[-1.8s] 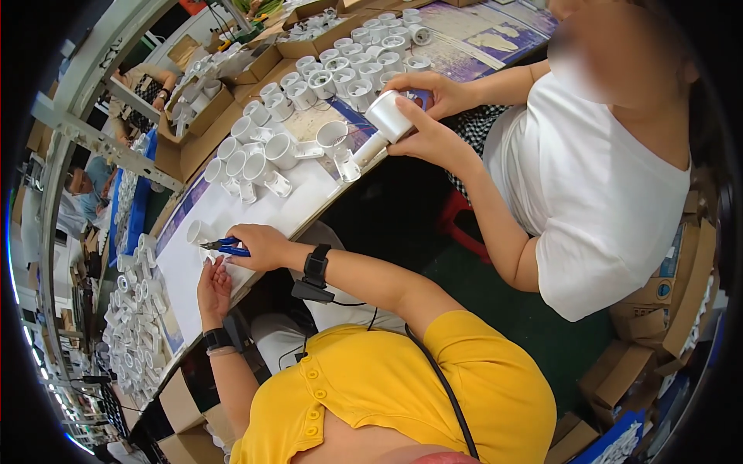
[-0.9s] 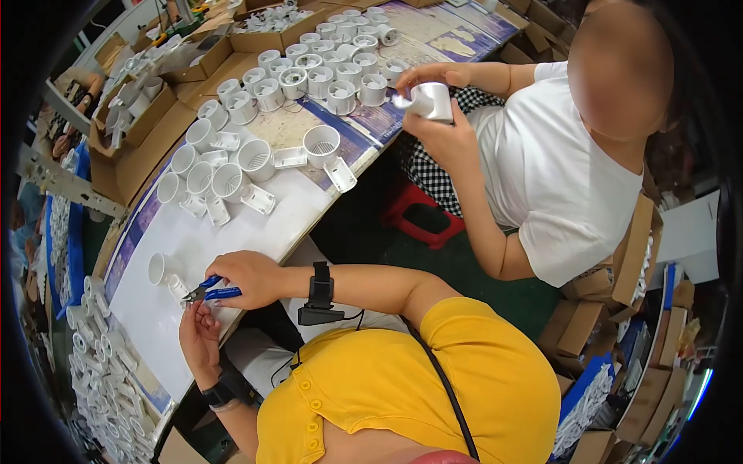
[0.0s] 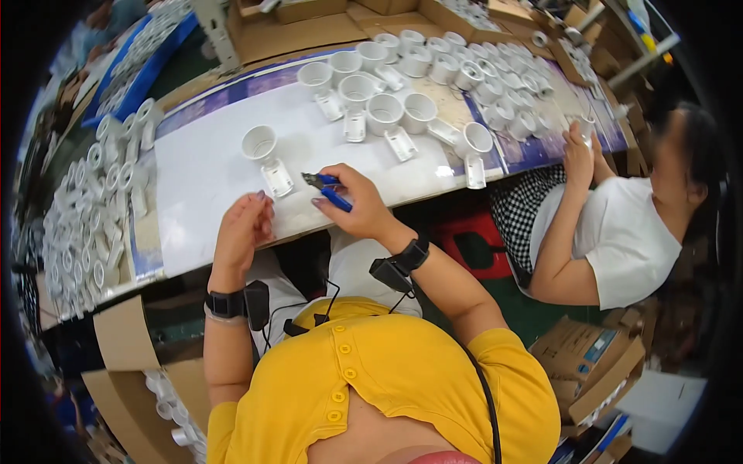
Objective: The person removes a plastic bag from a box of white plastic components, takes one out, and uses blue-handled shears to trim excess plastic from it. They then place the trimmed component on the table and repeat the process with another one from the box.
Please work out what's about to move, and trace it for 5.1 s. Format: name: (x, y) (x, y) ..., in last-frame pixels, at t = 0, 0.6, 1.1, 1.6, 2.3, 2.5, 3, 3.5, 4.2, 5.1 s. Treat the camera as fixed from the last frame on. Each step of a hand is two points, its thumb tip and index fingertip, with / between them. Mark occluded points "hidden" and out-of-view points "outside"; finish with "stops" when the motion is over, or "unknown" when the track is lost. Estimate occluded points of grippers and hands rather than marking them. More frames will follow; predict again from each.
blue-handled shears: (326, 189) (384, 142) (412, 93) (395, 85) (469, 84) (498, 135) (496, 147) (346, 161) (339, 161) (311, 176)
white plastic cup-shaped housing: (262, 150) (267, 142) (287, 131) (289, 129) (294, 99) (296, 94) stops
white plastic cup-shaped housing: hidden hidden hidden hidden hidden hidden hidden hidden (150, 386) (265, 220)
white plastic cup-shaped housing: (385, 115) (385, 115) (385, 115) (391, 114) (413, 94) stops
white plastic cup-shaped housing: (419, 114) (419, 114) (411, 112) (424, 103) (442, 91) stops
left hand: (255, 195)/(266, 199) (273, 143)/(248, 131) (298, 131)/(279, 119) (299, 130)/(278, 122) (305, 99)/(276, 93) (308, 93)/(277, 87) (275, 143)/(256, 129) (124, 388)/(123, 381) (156, 387)/(155, 393) (244, 245)/(246, 190)
right hand: (320, 202)/(322, 177) (374, 155)/(381, 130) (414, 109)/(424, 91) (408, 104)/(415, 92) (459, 92)/(477, 82) (481, 143)/(505, 131) (477, 142)/(504, 131) (336, 169)/(336, 149) (332, 174)/(330, 152) (290, 197)/(289, 194)

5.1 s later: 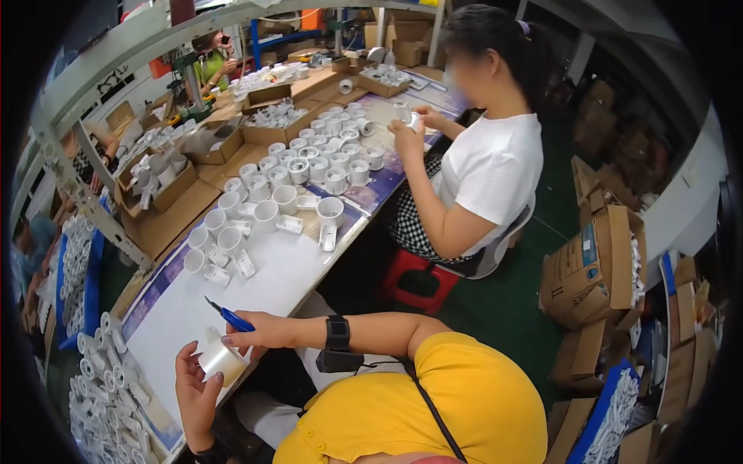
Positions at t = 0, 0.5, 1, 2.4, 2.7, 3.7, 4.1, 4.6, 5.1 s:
blue-handled shears: (232, 318) (231, 316) (226, 291) (229, 310) (229, 307) (239, 343) (217, 344) (183, 368) (180, 375)
white plastic cup-shaped housing: (222, 361) (224, 366) (222, 339) (217, 345) (215, 348) (191, 360) (186, 367) (179, 376) (177, 379)
left hand: (217, 382)/(199, 348) (223, 389)/(203, 356) (197, 355)/(198, 328) (182, 353)/(192, 334) (178, 356)/(190, 337) (166, 366)/(186, 336) (151, 383)/(166, 354) (147, 388)/(158, 362) (147, 387)/(156, 367)
right hand: (225, 338)/(229, 338) (221, 337)/(224, 339) (227, 311)/(219, 318) (224, 319)/(219, 319) (225, 318)/(222, 318) (225, 359)/(216, 343) (223, 349)/(205, 336) (197, 347)/(184, 345) (194, 353)/(189, 351)

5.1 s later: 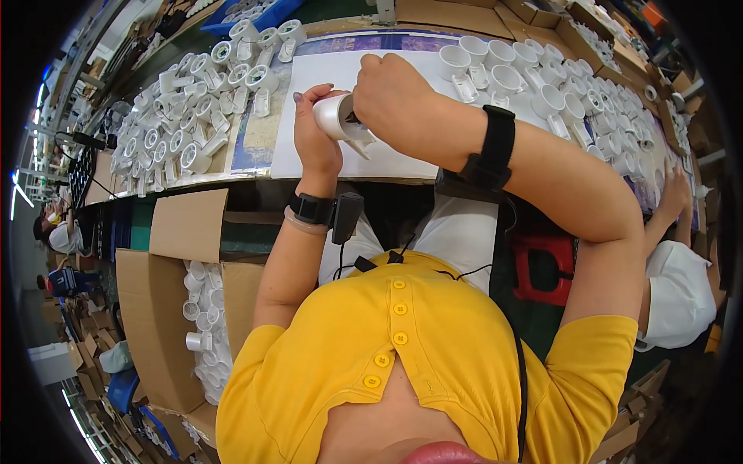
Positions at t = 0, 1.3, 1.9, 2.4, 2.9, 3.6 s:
blue-handled shears: (352, 117) (337, 115) (344, 115) (384, 130) (428, 106) (380, 129)
white plastic cup-shaped housing: (338, 117) (326, 115) (332, 117) (306, 106) (299, 117) (307, 127)
left hand: (294, 96)/(327, 88) (287, 98)/(311, 86) (298, 100)/(317, 88) (266, 92)/(285, 79) (271, 82)/(294, 78) (276, 93)/(311, 77)
right hand: (391, 115)/(388, 108) (373, 109)/(368, 105) (366, 115)/(365, 112) (408, 131)/(395, 114) (414, 119)/(412, 109) (371, 136)/(360, 144)

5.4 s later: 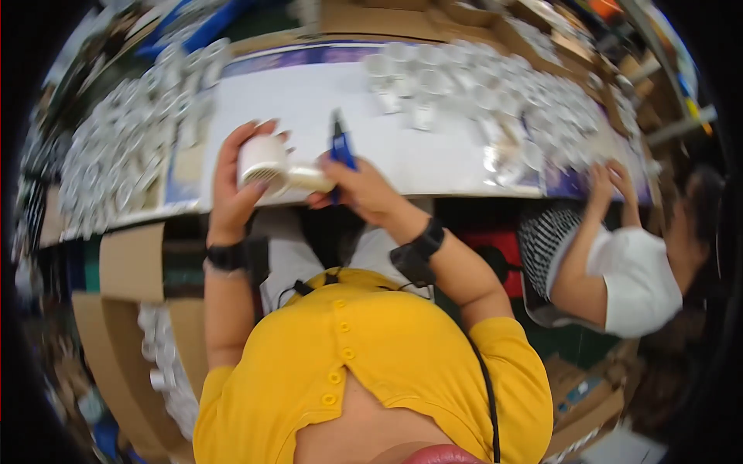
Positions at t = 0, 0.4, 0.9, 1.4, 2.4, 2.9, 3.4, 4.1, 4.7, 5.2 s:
blue-handled shears: (340, 147) (479, 180) (475, 148) (395, 171) (353, 158) (347, 160) (343, 164) (317, 167) (368, 158) (375, 150)
white plastic cup-shaped housing: (266, 164) (415, 146) (471, 123) stops
white plastic cup-shaped housing: hidden hidden hidden hidden hidden hidden hidden (119, 284) (290, 178) (300, 150)
left hand: (267, 181)/(256, 124) (311, 176)/(307, 118) unknown
right hand: (325, 161)/(316, 166) (446, 181)/(453, 170) (468, 162)/(490, 152) (381, 185)/(398, 159) (347, 166)/(340, 148) (337, 171)/(333, 150) (334, 175)/(333, 153) (313, 188)/(319, 162) (350, 181)/(349, 165) (358, 168)/(351, 154)

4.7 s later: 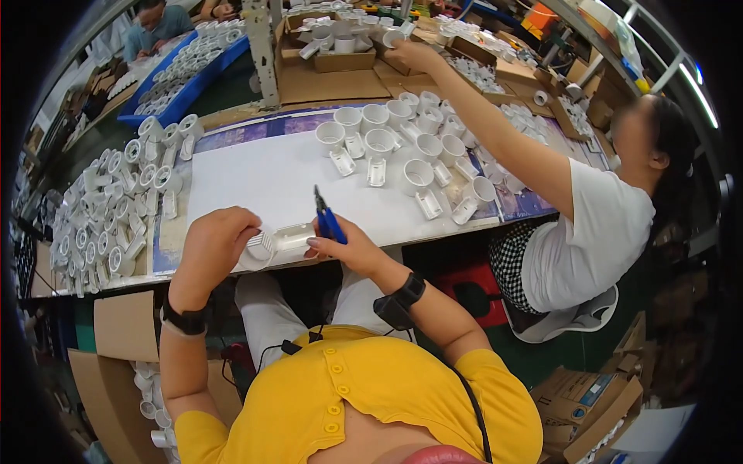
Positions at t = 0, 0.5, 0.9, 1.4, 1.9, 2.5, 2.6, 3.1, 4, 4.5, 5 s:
blue-handled shears: (327, 220) (333, 213) (322, 202) (332, 194) (310, 205) (299, 205) (288, 207) (243, 209) (238, 211) stops
white plastic cup-shaped housing: (261, 246) (267, 221) (266, 190) (260, 195) (262, 197) (242, 208) (242, 210) (231, 213) (232, 217) (228, 214) (228, 210)
left hand: (251, 228)/(250, 221) (259, 207)/(260, 187) (226, 187)/(261, 169) (228, 188)/(251, 176) (213, 192)/(253, 175) (204, 199)/(236, 183) (201, 199)/(234, 183) (195, 202)/(223, 185) (201, 205)/(226, 192) stops
right hand: (313, 243)/(312, 229) (320, 230)/(312, 219) (306, 222)/(295, 211) (317, 212)/(313, 200) (302, 212)/(289, 212) (303, 217)/(299, 192) (302, 215)/(293, 189) (276, 202)/(272, 195) (263, 211)/(263, 210) (260, 207)/(261, 204) (252, 206)/(254, 205)

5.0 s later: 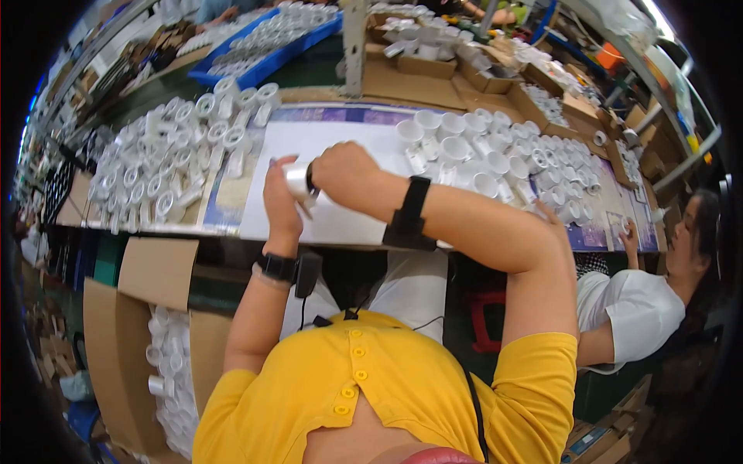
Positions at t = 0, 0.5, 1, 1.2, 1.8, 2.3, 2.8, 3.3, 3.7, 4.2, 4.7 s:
blue-handled shears: (311, 177) (325, 177) (338, 192) (350, 174) (365, 174) (370, 171) (367, 176) (373, 131) (383, 146) (375, 162) (415, 164)
white plastic cup-shaped housing: (300, 180) (299, 178) (268, 177) (271, 174) (302, 170) (309, 167) (305, 165) (321, 176) (314, 169) (332, 165) (362, 166)
left hand: (271, 166)/(296, 160) (271, 161)/(292, 152) (235, 162)/(261, 149) (237, 165)/(266, 151) (268, 165)/(299, 159) (279, 163)/(303, 157) (293, 165)/(303, 153) (312, 175)/(316, 161) (330, 186)/(293, 150) (335, 188)/(307, 145) (321, 195)/(318, 172)
right hand: (328, 181)/(329, 180) (343, 184)/(341, 176) (348, 208)/(341, 185) (338, 201)/(341, 173) (338, 192)/(348, 181) (343, 185)/(352, 179) (344, 192)/(350, 184) (350, 144)/(358, 137) (361, 152)/(365, 148) (336, 188)/(355, 155) (365, 191)/(393, 161)

